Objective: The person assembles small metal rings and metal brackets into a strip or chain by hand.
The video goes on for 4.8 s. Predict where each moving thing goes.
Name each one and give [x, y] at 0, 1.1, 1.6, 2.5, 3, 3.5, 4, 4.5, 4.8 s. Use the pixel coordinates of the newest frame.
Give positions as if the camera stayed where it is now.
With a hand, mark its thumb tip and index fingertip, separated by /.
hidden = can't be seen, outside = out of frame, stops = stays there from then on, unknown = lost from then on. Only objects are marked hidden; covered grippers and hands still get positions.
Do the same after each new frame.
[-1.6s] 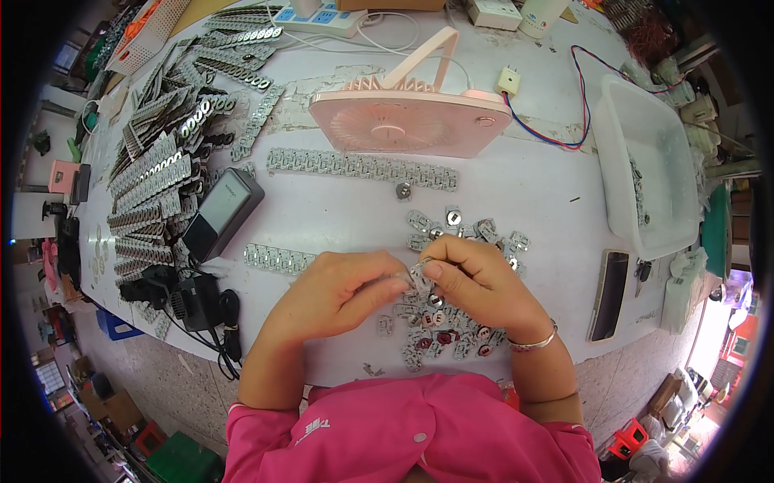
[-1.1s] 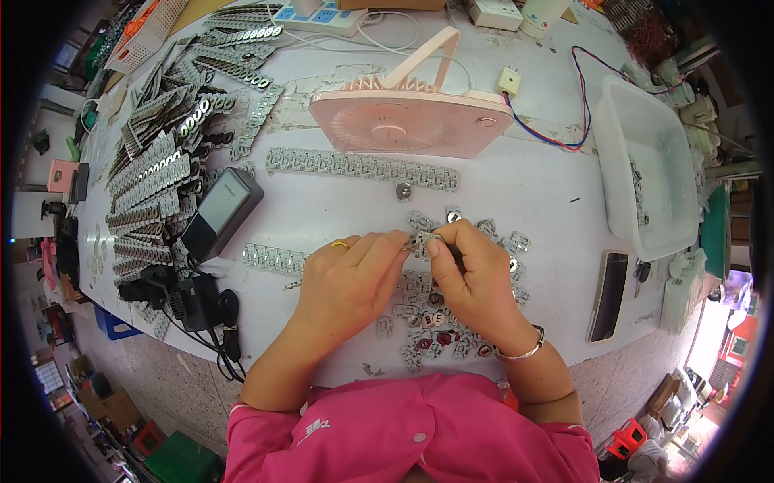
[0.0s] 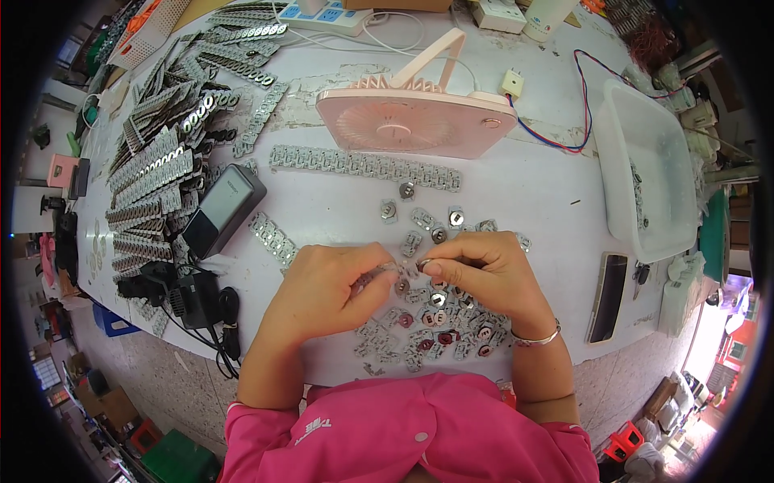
metal bracket strip: [385, 269] [414, 243] [425, 240] [396, 263] [410, 265] [413, 245] [415, 245] [388, 276] [413, 279]
left hand: [390, 279]/[380, 276] [398, 256]/[405, 238] [389, 261]/[413, 228] [394, 274]/[383, 268] [404, 277]/[407, 267] [397, 259]/[404, 238] [385, 258]/[404, 223] [399, 286]/[391, 280] [406, 290]/[406, 279]
right hand: [430, 269]/[427, 263] [434, 243]/[438, 249] [439, 247]/[437, 241] [429, 262]/[428, 260] [429, 261]/[431, 266] [430, 249]/[436, 258] [443, 236]/[443, 231] [428, 281]/[426, 273] [430, 267]/[430, 276]

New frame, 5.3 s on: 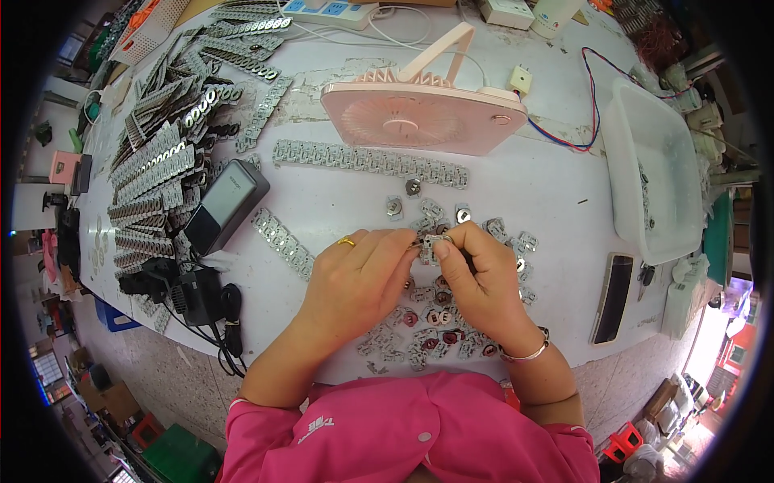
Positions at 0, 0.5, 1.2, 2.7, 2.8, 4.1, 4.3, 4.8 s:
metal bracket strip: [418, 245] [426, 234] [411, 266] [390, 246] [390, 246] [431, 244] [426, 241] [431, 246]
left hand: [408, 254]/[410, 239] [385, 257]/[414, 220] [405, 278]/[406, 269] [403, 251]/[399, 236] [404, 253]/[399, 239] [411, 262]/[411, 248] [413, 254]/[415, 242] [413, 254]/[419, 239]
right hand: [436, 248]/[444, 254] [448, 239]/[449, 233] [442, 266]/[442, 264] [449, 241]/[450, 234] [447, 244]/[446, 238] [452, 240]/[454, 242] [443, 243]/[447, 251] [446, 234]/[443, 247]

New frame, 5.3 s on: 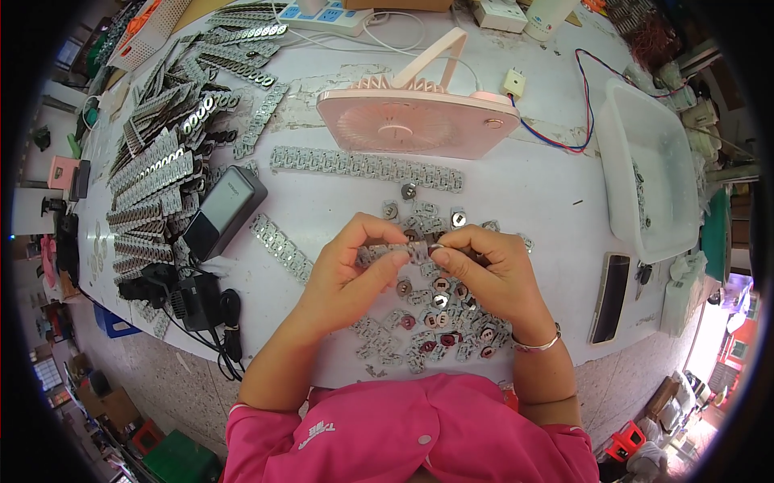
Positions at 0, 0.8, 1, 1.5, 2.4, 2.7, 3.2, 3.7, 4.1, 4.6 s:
metal bracket strip: [389, 252] [422, 244] [424, 241] [425, 249] [428, 241] [389, 242] [408, 261] [425, 238] [430, 241] [400, 233]
left hand: [404, 261]/[402, 244] [405, 263]/[409, 246] [403, 254]/[408, 239] [412, 264]/[418, 251] [408, 257]/[417, 247] [397, 245]/[398, 225] [405, 266]/[402, 254] [405, 255]/[412, 241] [408, 257]/[416, 243] [396, 243]/[395, 220]
right hand: [437, 259]/[437, 256] [437, 249]/[440, 255] [439, 244]/[440, 255] [460, 229]/[456, 244] [443, 240]/[440, 252] [434, 248]/[438, 247] [432, 268]/[425, 269] [435, 249]/[440, 258] [441, 241]/[439, 253] [440, 243]/[435, 240]

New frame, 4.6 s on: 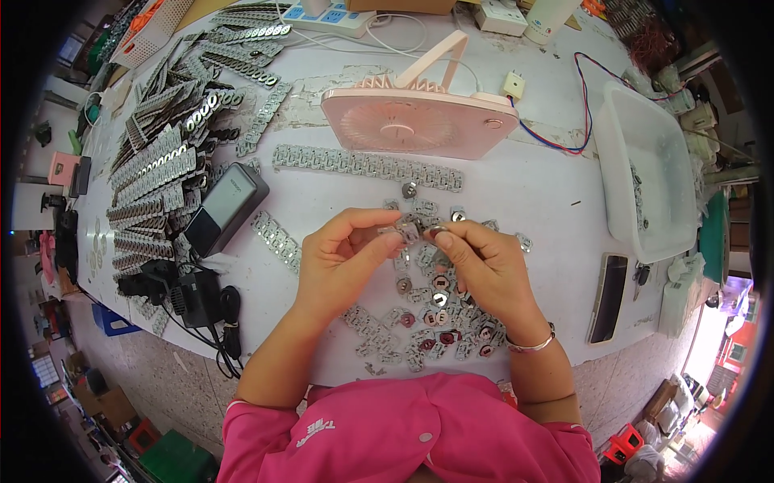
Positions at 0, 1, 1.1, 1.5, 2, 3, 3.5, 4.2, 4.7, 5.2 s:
metal bracket strip: [399, 232] [421, 241] [420, 243] [410, 240] [415, 248] [417, 261] [430, 241] [426, 242] hidden hidden
metal bracket strip: [281, 244] [281, 244] [281, 244] [281, 244] [281, 244] [281, 244] [281, 244] [281, 244] [281, 244] [355, 277]
left hand: [395, 242]/[394, 219] [400, 252]/[408, 237] [400, 251]/[409, 237] [395, 245]/[402, 226] [405, 258]/[415, 238] [405, 265]/[420, 239] [415, 264]/[416, 236] [412, 260]/[417, 237] [379, 294]/[394, 260] [337, 278]/[340, 266]
right hand: [439, 242]/[433, 239] [433, 245]/[431, 258] [433, 245]/[429, 258] [432, 247]/[435, 250] [440, 249]/[439, 244] [427, 257]/[420, 267] [440, 234]/[430, 245] [438, 238]/[424, 250] [461, 247]/[466, 244] [421, 297]/[424, 288]

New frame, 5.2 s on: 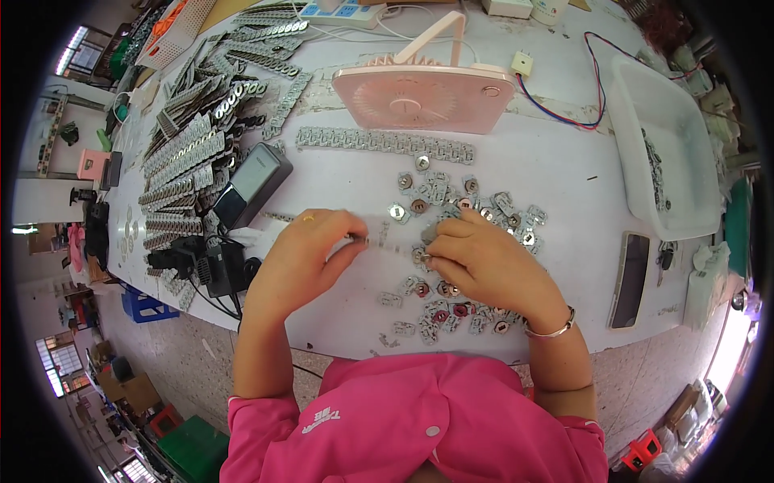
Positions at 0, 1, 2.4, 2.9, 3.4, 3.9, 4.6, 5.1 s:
metal bracket strip: [369, 242] [404, 210] [292, 242] [300, 234] [307, 235] [311, 244] [302, 236] [313, 232]
left hand: [355, 247]/[357, 235] [402, 225]/[407, 199] [415, 255]/[413, 250] [418, 229]/[431, 209] [423, 226]/[426, 207] [428, 227]/[429, 207] [419, 253]/[409, 247] [424, 232]/[425, 216]
right hand: [435, 267]/[438, 259] [483, 216]/[482, 214] [443, 250]/[447, 248] [457, 220]/[459, 227] [463, 221]/[465, 221] [464, 216]/[463, 227] [443, 253]/[448, 251] [454, 224]/[459, 227]

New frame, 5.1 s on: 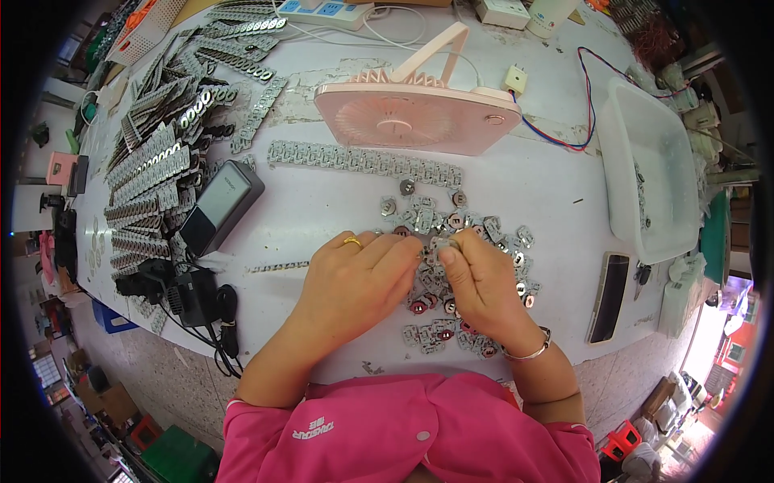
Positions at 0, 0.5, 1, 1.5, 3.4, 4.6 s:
metal bracket strip: [290, 266] [291, 271] [272, 268] [277, 274] [283, 283] [378, 275]
left hand: [409, 261]/[411, 246] [402, 261]/[414, 239] [385, 257]/[401, 227] [399, 273]/[398, 260] [397, 246]/[404, 220] [404, 286]/[392, 276]
right hand: [441, 253]/[445, 254] [445, 246]/[444, 259] [445, 250]/[449, 235] [442, 262]/[440, 254] [445, 235]/[446, 241] [431, 278]/[429, 268]

